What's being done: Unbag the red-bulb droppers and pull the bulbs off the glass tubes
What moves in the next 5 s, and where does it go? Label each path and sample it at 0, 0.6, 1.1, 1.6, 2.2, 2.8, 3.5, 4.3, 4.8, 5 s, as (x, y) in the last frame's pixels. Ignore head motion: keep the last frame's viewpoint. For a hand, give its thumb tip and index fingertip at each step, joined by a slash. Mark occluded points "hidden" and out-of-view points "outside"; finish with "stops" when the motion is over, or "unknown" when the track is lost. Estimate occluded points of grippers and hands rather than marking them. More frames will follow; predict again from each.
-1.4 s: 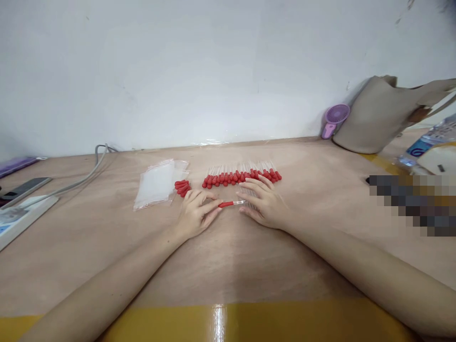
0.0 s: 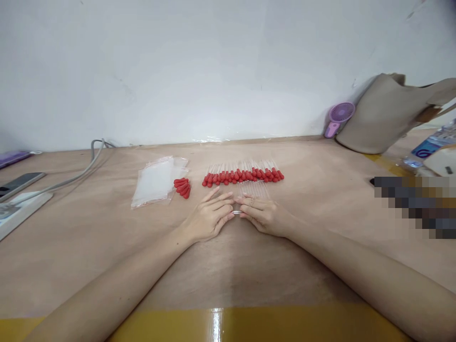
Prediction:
red rubber bulb: hidden hidden (231, 215) (230, 217) (227, 217) (214, 201) (214, 199) (210, 198) (195, 174) (175, 172)
glass dropper tube: (239, 212) (239, 217) (238, 215) (239, 216) (239, 217) (244, 191) hidden hidden hidden hidden
left hand: (231, 215)/(235, 213) (231, 219)/(234, 218) (234, 217)/(234, 214) (230, 218)/(236, 218) (230, 221)/(234, 219) (215, 203)/(215, 209) (217, 202)/(220, 191) (215, 200)/(213, 194) (196, 179)/(195, 178) (181, 173)/(176, 173)
right hand: (243, 216)/(237, 213) (244, 219)/(241, 215) (242, 217)/(234, 211) (242, 219)/(238, 215) (245, 219)/(240, 214) (251, 198)/(242, 190) (225, 203)/(236, 200) (225, 204)/(235, 192) (244, 204)/(248, 201) (245, 201)/(249, 200)

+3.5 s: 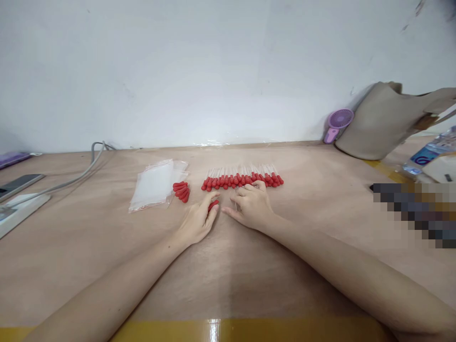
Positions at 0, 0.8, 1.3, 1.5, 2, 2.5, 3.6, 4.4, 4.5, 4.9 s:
red rubber bulb: (214, 204) (210, 203) (196, 179) (175, 176) (172, 203) (175, 205) hidden (180, 205) stops
red rubber bulb: (204, 185) (204, 185) (204, 185) (204, 185) (204, 185) (204, 185) (205, 186) (232, 207) (232, 207) hidden
glass dropper tube: hidden hidden hidden (209, 173) (209, 173) (209, 173) (209, 174) (245, 207) stops
left hand: (217, 207)/(220, 195) (215, 205)/(213, 199) (196, 183)/(195, 182) (181, 176)/(176, 177) (177, 208)/(176, 208) (178, 205)/(172, 206) (206, 179)/(202, 185) (221, 212)/(227, 208) (223, 212)/(228, 206) (238, 213)/(243, 202)
right hand: (224, 208)/(235, 205) (225, 209)/(235, 197) (244, 209)/(248, 206) (245, 207)/(249, 205) (247, 206)/(250, 206) (247, 207)/(249, 206) (248, 205)/(250, 206) (247, 210)/(241, 201) (247, 209)/(242, 204) (246, 209)/(241, 205)

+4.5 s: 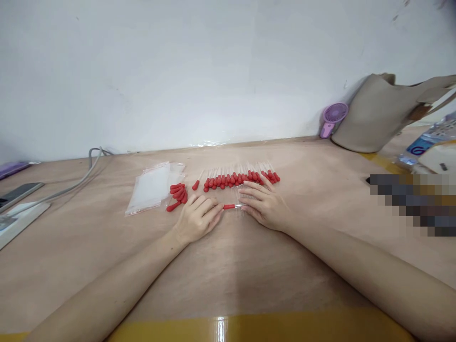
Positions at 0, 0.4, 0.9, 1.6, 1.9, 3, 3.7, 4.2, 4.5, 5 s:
red rubber bulb: (176, 186) (176, 186) (176, 186) (176, 186) (176, 186) (176, 186) (176, 186) (176, 186) (203, 170) (162, 185)
red rubber bulb: (229, 206) hidden hidden (228, 217) (227, 222) (164, 204) (169, 208) stops
glass dropper tube: (242, 206) (240, 207) (238, 210) (237, 216) (237, 220) (244, 188) hidden hidden hidden hidden
left hand: (220, 212)/(225, 206) (235, 212)/(240, 201) (234, 214)/(239, 206) (229, 218)/(234, 215) (228, 224)/(233, 219) (174, 204)/(167, 205) (170, 200)/(167, 202) (192, 173)/(194, 173) (206, 172)/(203, 170) (169, 182)/(160, 180)
right hand: (244, 207)/(239, 203) (243, 208)/(238, 204) (241, 213)/(235, 209) (243, 217)/(240, 215) (243, 223)/(239, 219) (252, 192)/(245, 187) (239, 205)/(243, 197) stops

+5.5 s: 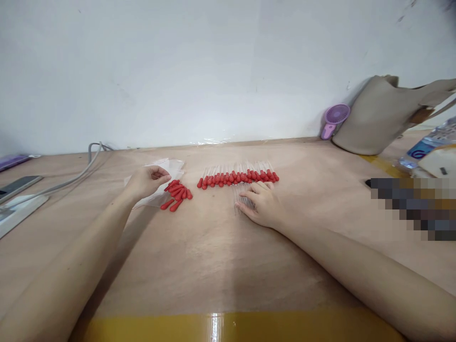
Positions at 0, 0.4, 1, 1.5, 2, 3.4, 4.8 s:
red rubber bulb: (200, 183) (200, 183) (191, 167) (226, 203) hidden (225, 214) (159, 193)
glass dropper tube: (204, 171) (204, 171) (199, 154) (239, 202) (236, 209) (235, 213) (230, 196)
left hand: (172, 178)/(168, 179) (197, 178)/(192, 180) (191, 170)/(189, 172) (223, 207)/(224, 204) (232, 212)/(235, 206) (226, 215)/(231, 213) (164, 192)/(159, 193)
right hand: (238, 203)/(242, 199) (239, 202)/(242, 199) (244, 195)/(246, 178) (242, 204)/(239, 199) (239, 212)/(236, 207) (244, 215)/(240, 211) (227, 210)/(238, 199)

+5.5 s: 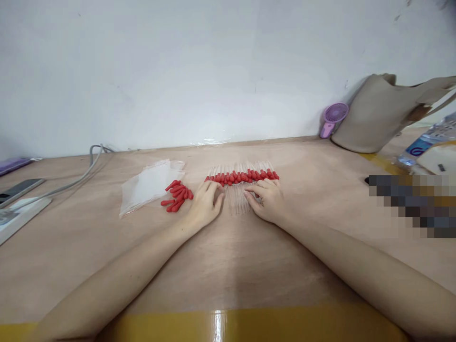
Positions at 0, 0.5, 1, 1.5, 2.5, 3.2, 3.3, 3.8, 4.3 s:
red rubber bulb: (211, 183) (214, 181) (224, 201) (228, 205) hidden (228, 218) (227, 220) (172, 185) (164, 196)
glass dropper tube: hidden hidden (239, 199) (239, 205) (238, 215) (236, 217) (235, 219) (243, 188) (233, 191)
left hand: (221, 193)/(223, 191) (220, 178)/(221, 178) (216, 206)/(222, 201) (230, 214)/(234, 199) (232, 218)/(236, 215) (229, 221)/(234, 218) (227, 223)/(233, 219) (172, 191)/(176, 189) (164, 198)/(160, 198)
right hand: (246, 192)/(247, 192) (246, 193)/(246, 194) (244, 203)/(241, 181) (243, 208)/(239, 203) (242, 219)/(239, 217) (244, 220)/(240, 216) (246, 221)/(240, 217) (253, 195)/(247, 189) (234, 193)/(232, 194)

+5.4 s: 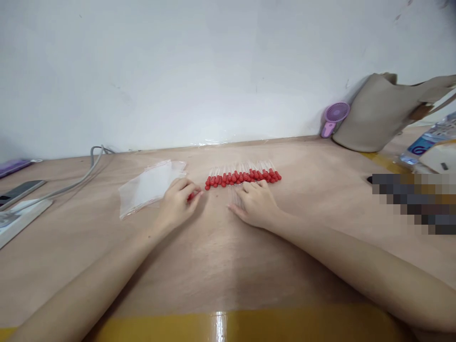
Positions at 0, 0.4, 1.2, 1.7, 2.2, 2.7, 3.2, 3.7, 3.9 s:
red rubber bulb: (208, 184) (212, 190) (223, 202) (227, 208) (229, 212) (230, 216) (232, 219) (178, 188) (150, 184)
glass dropper tube: hidden hidden (236, 193) (241, 208) (240, 212) (240, 215) (241, 218) (266, 185) (263, 185)
left hand: (201, 192)/(201, 193) (228, 179)/(221, 178) (217, 210)/(219, 208) (222, 214)/(226, 208) (232, 216)/(237, 211) (236, 219)/(239, 216) (234, 223)/(237, 220) (180, 191)/(184, 183) (154, 189)/(157, 180)
right hand: (229, 205)/(239, 196) (257, 196)/(257, 194) (251, 209)/(245, 188) (249, 210)/(242, 206) (242, 217)/(238, 209) (245, 218)/(241, 217) (250, 221)/(245, 220) (273, 189)/(268, 187) (269, 189)/(263, 182)

